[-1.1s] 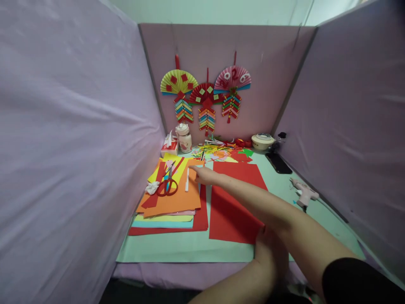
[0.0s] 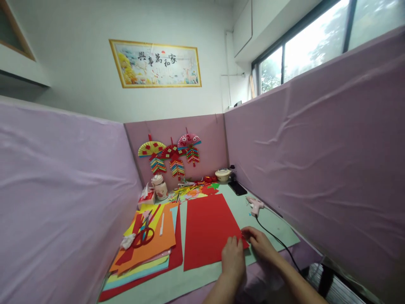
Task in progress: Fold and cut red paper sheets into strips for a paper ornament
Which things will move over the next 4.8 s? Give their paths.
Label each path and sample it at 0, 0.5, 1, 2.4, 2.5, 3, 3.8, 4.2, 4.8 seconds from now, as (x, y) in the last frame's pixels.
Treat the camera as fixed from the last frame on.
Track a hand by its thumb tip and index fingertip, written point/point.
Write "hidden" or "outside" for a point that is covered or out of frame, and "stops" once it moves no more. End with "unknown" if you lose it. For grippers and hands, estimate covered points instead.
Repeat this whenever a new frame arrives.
large red paper sheet: (210, 228) (210, 228) (210, 228) (210, 228) (210, 228) (210, 228) (211, 224) (211, 219) (211, 212)
small red paper square: (244, 242) (244, 242) (244, 242) (244, 242) (244, 242) (244, 242) (245, 236) (244, 233) (241, 225)
left hand: (240, 248)/(240, 239) (240, 247)/(240, 239) (241, 248)/(241, 240) (242, 247)/(243, 240) (242, 247)/(243, 240) (243, 247)/(243, 240) (240, 244)/(241, 241) (240, 233)/(239, 235) (240, 225)/(237, 225)
right hand: (250, 238)/(241, 234) (251, 239)/(241, 235) (251, 239)/(241, 235) (253, 236)/(245, 231) (254, 238)/(246, 233) (253, 242)/(248, 236) (248, 237)/(242, 236) (244, 233)/(243, 236) (242, 230)/(242, 233)

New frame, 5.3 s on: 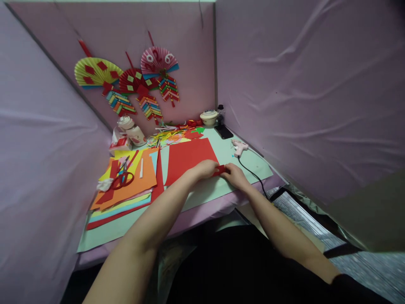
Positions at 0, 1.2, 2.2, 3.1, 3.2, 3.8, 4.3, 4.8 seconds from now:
large red paper sheet: (190, 160) (190, 160) (192, 162) (192, 161) (192, 162) (194, 167) (194, 169) (190, 171)
small red paper square: (221, 170) (219, 170) (219, 172) (216, 168) (217, 169) (230, 155) (212, 150) (212, 150)
left hand: (219, 170)/(216, 172) (215, 173)/(214, 174) (171, 189)/(175, 187) (172, 181)/(164, 187) (172, 182)/(165, 189) (164, 199)/(175, 191) (160, 198)/(168, 189) (169, 199)/(167, 192)
right hand: (220, 173)/(221, 173) (219, 173)/(219, 174) (221, 173)/(221, 175) (218, 173)/(223, 172) (219, 173)/(223, 173) (232, 159)/(233, 163) (222, 160)/(226, 162) (220, 180)/(222, 170)

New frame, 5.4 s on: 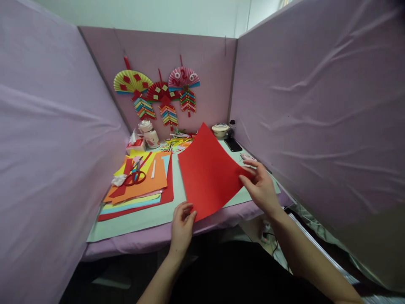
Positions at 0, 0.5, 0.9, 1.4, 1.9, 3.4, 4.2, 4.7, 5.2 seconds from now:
large red paper sheet: (209, 173) (193, 161) (205, 194) (197, 197) (201, 192) (208, 178) (202, 175) stops
small red paper square: (227, 160) (227, 160) (227, 160) (216, 158) (219, 155) stops
left hand: (195, 210)/(193, 205) (185, 184)/(196, 174) (186, 198)/(175, 181) (175, 202)/(167, 185) (179, 195)/(172, 180) (185, 206)/(191, 203) (191, 184)/(182, 194) (189, 191)/(185, 195) (184, 191)/(184, 189)
right hand: (241, 176)/(244, 163) (226, 200)/(210, 187) (193, 249)/(184, 232) (222, 164)/(217, 162) (247, 192)/(232, 181) (239, 193)/(232, 191) (205, 186)/(205, 169) (194, 184)/(201, 185) (193, 186)/(199, 188)

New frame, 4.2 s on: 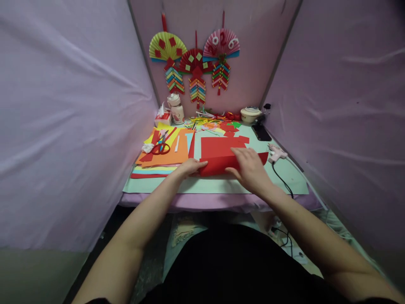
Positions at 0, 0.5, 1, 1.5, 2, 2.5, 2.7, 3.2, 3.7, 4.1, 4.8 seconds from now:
left hand: (211, 163)/(202, 170) (208, 169)/(203, 172) (202, 169)/(202, 166) (234, 199)/(226, 179) (234, 193)/(223, 174) (231, 192)/(223, 175) (231, 192)/(222, 175) (231, 192)/(222, 175) (230, 192)/(222, 175) (230, 193)/(212, 171) (229, 195)/(212, 172)
right hand: (227, 167)/(230, 150) (214, 164)/(220, 166) (212, 166)/(217, 169) (212, 166)/(218, 170) (211, 167)/(219, 171) (212, 169)/(218, 172) stops

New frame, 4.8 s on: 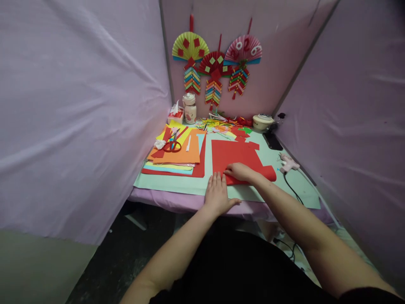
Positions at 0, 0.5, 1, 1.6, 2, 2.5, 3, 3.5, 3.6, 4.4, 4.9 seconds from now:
right hand: (224, 171)/(227, 173) (242, 173)/(239, 159) (234, 192)/(232, 174) (234, 193)/(232, 176) (234, 193)/(232, 176) (239, 195)/(238, 176) (243, 195)/(243, 177) stops

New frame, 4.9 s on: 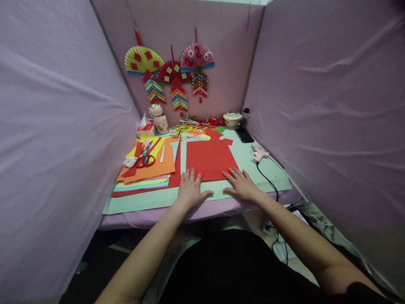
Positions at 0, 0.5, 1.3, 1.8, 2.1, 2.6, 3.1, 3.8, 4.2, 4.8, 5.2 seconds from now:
left hand: (212, 190)/(201, 172) (215, 196)/(207, 174) (214, 197)/(207, 174) (217, 202)/(211, 178) (216, 204)/(210, 179) (210, 206)/(206, 180) (205, 205)/(201, 181) (204, 208)/(200, 180) (203, 207)/(198, 180) (208, 203)/(199, 180) (211, 191)/(212, 183)
right hand: (223, 189)/(223, 172) (214, 198)/(212, 174) unknown

